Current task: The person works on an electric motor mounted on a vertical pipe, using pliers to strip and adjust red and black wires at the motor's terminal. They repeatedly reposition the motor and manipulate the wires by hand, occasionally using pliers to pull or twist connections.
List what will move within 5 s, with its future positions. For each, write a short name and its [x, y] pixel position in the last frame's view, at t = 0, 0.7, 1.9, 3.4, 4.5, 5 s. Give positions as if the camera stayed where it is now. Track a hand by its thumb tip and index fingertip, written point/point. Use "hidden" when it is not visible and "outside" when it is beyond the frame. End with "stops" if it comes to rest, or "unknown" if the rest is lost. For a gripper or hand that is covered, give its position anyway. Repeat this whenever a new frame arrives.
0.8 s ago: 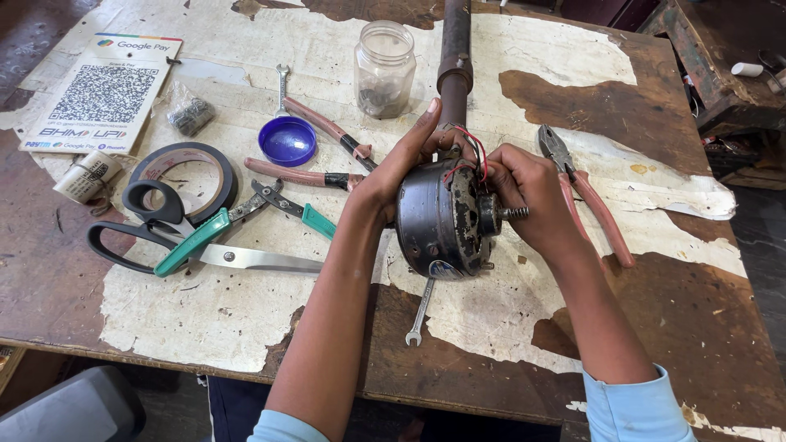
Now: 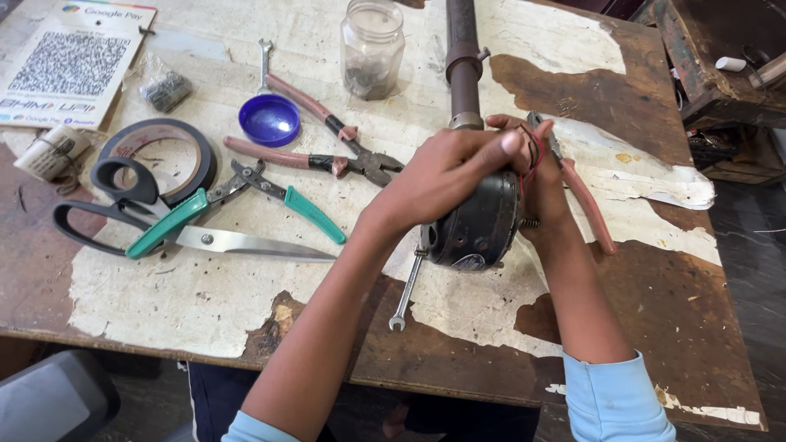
black electric motor mounted on a pipe: [473, 219] [487, 228] [491, 221] [505, 219] [514, 218] [515, 218]
left hand: [512, 134]/[514, 161] [526, 195]/[531, 184] [507, 200]/[508, 182] [443, 215]/[423, 226] [451, 215]/[428, 225] [450, 214]/[429, 225]
right hand: [553, 121]/[491, 124] [581, 144]/[508, 121] [569, 145]/[513, 142] [546, 226]/[531, 192] [545, 232]/[514, 174] [546, 230]/[514, 176]

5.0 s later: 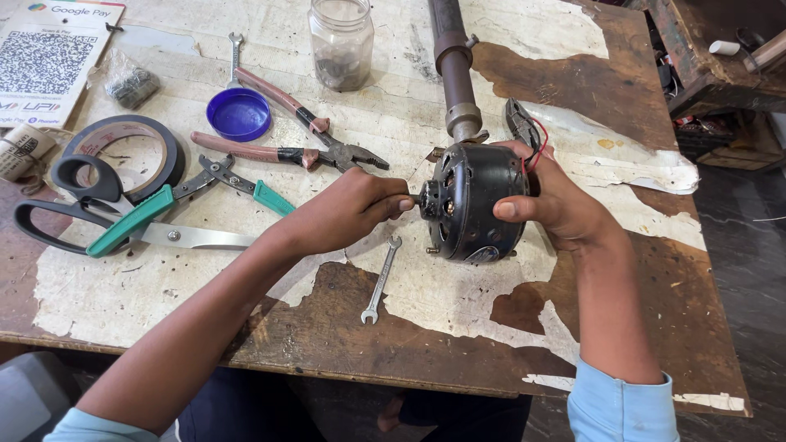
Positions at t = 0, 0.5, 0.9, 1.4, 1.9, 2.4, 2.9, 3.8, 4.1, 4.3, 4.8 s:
left hand: [412, 201]/[394, 213] [415, 201]/[395, 216] [415, 202]/[392, 218] [409, 201]/[391, 213] [408, 202]/[389, 220] [410, 199]/[388, 214] [404, 176]/[380, 212] [411, 197]/[395, 210] [409, 187]/[381, 226] [397, 180]/[383, 218] [403, 202]/[387, 213]

